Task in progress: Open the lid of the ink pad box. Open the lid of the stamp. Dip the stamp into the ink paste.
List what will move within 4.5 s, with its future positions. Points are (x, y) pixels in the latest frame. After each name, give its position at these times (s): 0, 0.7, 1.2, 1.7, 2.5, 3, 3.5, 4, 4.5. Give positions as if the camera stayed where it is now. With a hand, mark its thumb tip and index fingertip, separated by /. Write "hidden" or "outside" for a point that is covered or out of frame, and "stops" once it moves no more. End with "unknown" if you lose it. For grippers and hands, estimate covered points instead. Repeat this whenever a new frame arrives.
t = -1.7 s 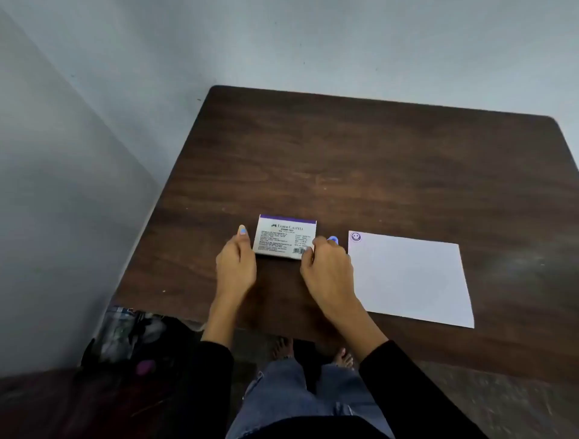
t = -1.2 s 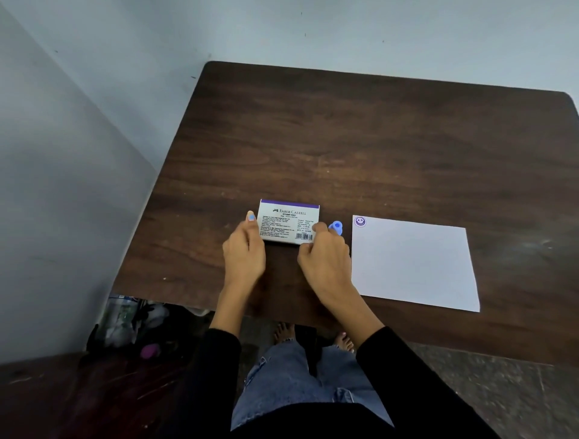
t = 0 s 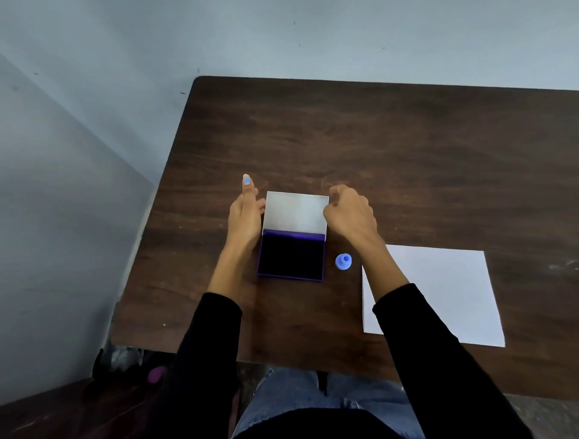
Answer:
small blue stamp: (345, 260) (345, 260) (348, 260) (352, 246) (360, 234) (369, 223) (396, 212) (370, 222) (325, 229)
round blue stamp cap: (343, 265) (343, 265) (342, 266) (347, 249) (349, 240) (352, 248) (362, 272) (356, 276) (356, 276)
left hand: (246, 177)/(256, 188) (320, 245)/(300, 218) (343, 274)/(326, 239) (354, 253)/(343, 237) (352, 246)/(342, 232) (362, 252)/(351, 236) (360, 277)/(358, 262) (339, 275)/(282, 234) (323, 284)/(256, 247)
right hand: (333, 207)/(332, 187) (344, 225)/(350, 216) (347, 263)/(346, 254) (351, 235)/(355, 231) (356, 236)/(356, 224) (373, 228)/(367, 210) (397, 214)/(388, 208) (376, 215)/(367, 212) (325, 230)/(329, 218)

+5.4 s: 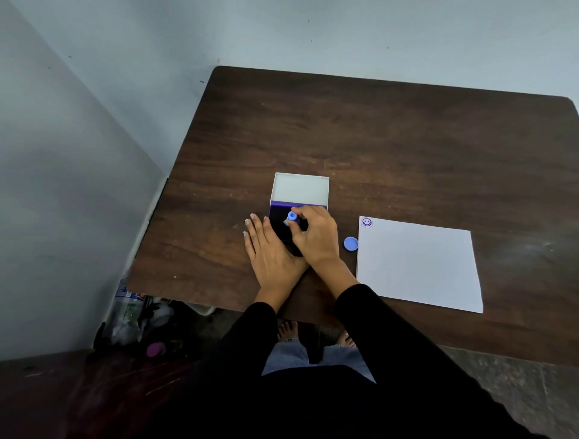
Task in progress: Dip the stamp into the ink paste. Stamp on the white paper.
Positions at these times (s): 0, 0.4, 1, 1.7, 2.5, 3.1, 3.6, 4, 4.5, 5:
small blue stamp: (292, 217) (293, 217) (293, 217) (355, 177) (415, 209) (397, 214) (386, 219) (384, 220) (383, 220) (393, 215)
left hand: (308, 243)/(264, 218) (308, 244)/(263, 218) (310, 244)/(263, 218) (353, 252)/(338, 215) (368, 248)/(362, 208) stops
right hand: (290, 221)/(295, 212) (291, 223)/(295, 213) (288, 220)/(296, 215) (350, 175)/(362, 170) (420, 208)/(408, 209) (399, 213)/(406, 208) (382, 221)/(391, 212) (380, 223)/(388, 213) (378, 224)/(388, 214) (389, 215)/(400, 208)

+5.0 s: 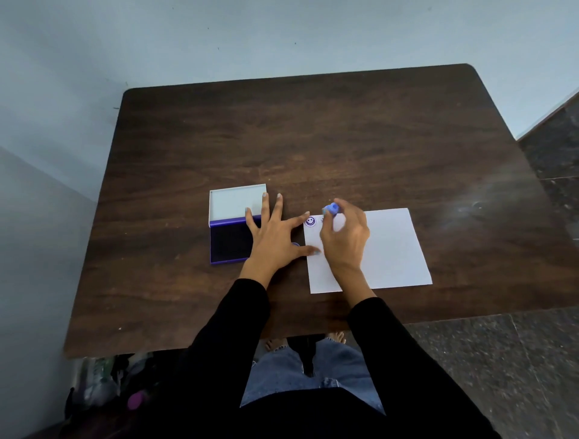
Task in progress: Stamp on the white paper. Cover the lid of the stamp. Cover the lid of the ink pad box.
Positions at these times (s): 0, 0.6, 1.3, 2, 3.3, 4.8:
small blue stamp: (332, 209) (376, 193) (388, 184) (286, 189) (266, 217) (284, 235)
round blue stamp cap: (296, 244) (295, 245) (293, 246) (270, 215) (260, 221) (285, 240)
left hand: (317, 247)/(307, 210) (319, 244)/(304, 208) (298, 254)/(289, 239) (275, 217)/(266, 208) (261, 223)/(252, 212) (202, 205)/(193, 205)
right hand: (327, 210)/(337, 201) (375, 188)/(385, 187) (388, 179)/(391, 180) (286, 188)/(289, 182) (265, 217)/(262, 215) (268, 204)/(274, 196)

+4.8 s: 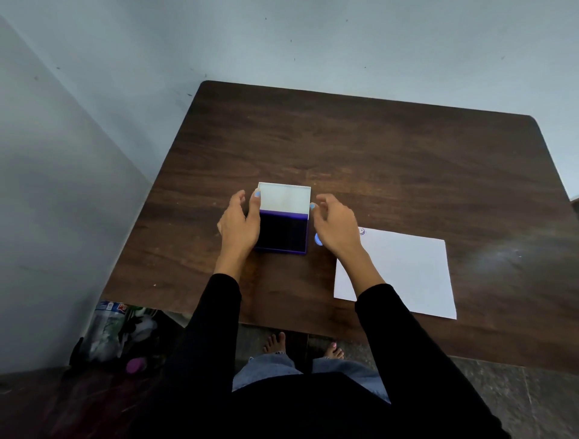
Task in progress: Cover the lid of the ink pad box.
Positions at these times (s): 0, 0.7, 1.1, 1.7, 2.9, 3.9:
ink pad box with white hinged lid: (283, 211) (278, 206) (276, 206) (277, 226) (278, 233) (289, 234)
left hand: (255, 191)/(245, 191) (237, 169)/(251, 191) (230, 167)/(253, 190) (240, 218)/(245, 220) (245, 235)/(246, 224) (277, 212)/(270, 202)
right hand: (313, 205)/(318, 199) (307, 188)/(317, 186) (315, 174)/(310, 196) (316, 220)/(309, 229) (327, 219)/(321, 213) (354, 268)/(369, 229)

